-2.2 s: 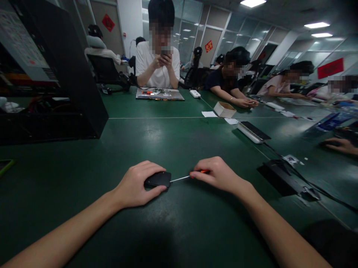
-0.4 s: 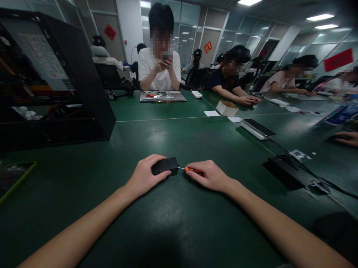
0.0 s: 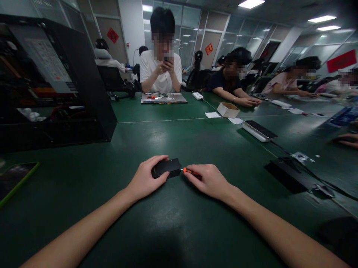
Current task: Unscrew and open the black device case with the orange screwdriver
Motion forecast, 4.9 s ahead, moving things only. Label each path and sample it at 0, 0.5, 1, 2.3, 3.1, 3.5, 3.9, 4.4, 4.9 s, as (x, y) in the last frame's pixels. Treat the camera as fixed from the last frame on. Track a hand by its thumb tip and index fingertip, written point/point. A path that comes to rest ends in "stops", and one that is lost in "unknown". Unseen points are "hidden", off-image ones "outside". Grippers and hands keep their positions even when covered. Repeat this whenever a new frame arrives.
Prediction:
orange and black screwdriver: (187, 171) (193, 171) (198, 171) (192, 175) (189, 178) (199, 175) (191, 161) (181, 157) (181, 157)
black device case with green circuit board: (167, 170) (169, 167) (168, 168) (173, 173) (173, 175) (172, 175) stops
flat black case lid: (167, 166) (169, 164) (169, 165) (174, 169) (173, 171) (173, 171) (173, 170) (163, 153) (162, 155)
left hand: (167, 173)/(170, 158) (170, 173)/(169, 159) (171, 173)/(170, 160) (175, 183)/(175, 165) (174, 181)/(175, 166) (174, 181)/(175, 165) (173, 180)/(175, 165) (160, 156)/(165, 159) (157, 156)/(156, 154)
right hand: (184, 175)/(185, 177) (192, 175)/(190, 174) (198, 175)/(196, 173) (189, 182)/(196, 180) (185, 184)/(196, 181) (196, 180)/(205, 177) (194, 163)/(194, 162) (190, 171)/(182, 162) (180, 181)/(175, 167)

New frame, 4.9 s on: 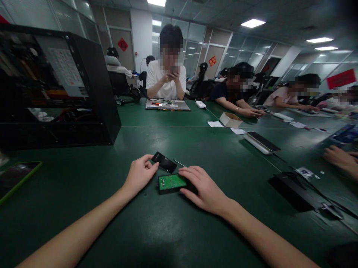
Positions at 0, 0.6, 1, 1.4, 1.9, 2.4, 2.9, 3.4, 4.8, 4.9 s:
black device case with green circuit board: (173, 183) (188, 179) (245, 149) (254, 157) stops
flat black case lid: (164, 162) (165, 164) (165, 166) (166, 167) (176, 172) (177, 178) (201, 173) (259, 153) (252, 154) (252, 154)
left hand: (160, 163)/(158, 160) (157, 160)/(155, 171) (155, 161)/(159, 162) (157, 161)/(160, 161) (163, 167)/(168, 167) (168, 175)/(176, 173) (170, 179)/(179, 170) (170, 181)/(178, 178) (172, 184)/(178, 185) (172, 184)/(177, 186)
right hand: (182, 191)/(177, 175) (186, 186)/(186, 171) (242, 153)/(249, 150) (251, 159)/(259, 160) (185, 181)/(175, 169) (182, 186)/(172, 178) (193, 174)/(185, 166) (257, 153)/(257, 150) (253, 154)/(252, 153) (253, 153)/(252, 153)

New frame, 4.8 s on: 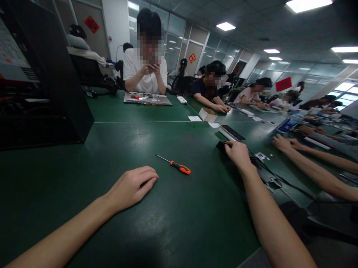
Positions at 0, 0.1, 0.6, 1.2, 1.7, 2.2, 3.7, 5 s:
black device case: (260, 171) (260, 171) (260, 171) (260, 171) (260, 171) (249, 168) (250, 169) (151, 173)
left hand: (154, 180)/(160, 180) (154, 180)/(160, 181) (154, 180)/(159, 181) (155, 181)/(159, 181) (155, 181)/(160, 182) (155, 181)/(160, 182) (138, 167)/(146, 152) (154, 179)/(157, 168)
right hand: (226, 145)/(225, 144) (225, 144)/(225, 144) (240, 145)/(236, 143) (232, 147)/(226, 144) (238, 151)/(236, 150) (235, 151)/(233, 147) (254, 166)/(258, 167) (179, 175)/(174, 162)

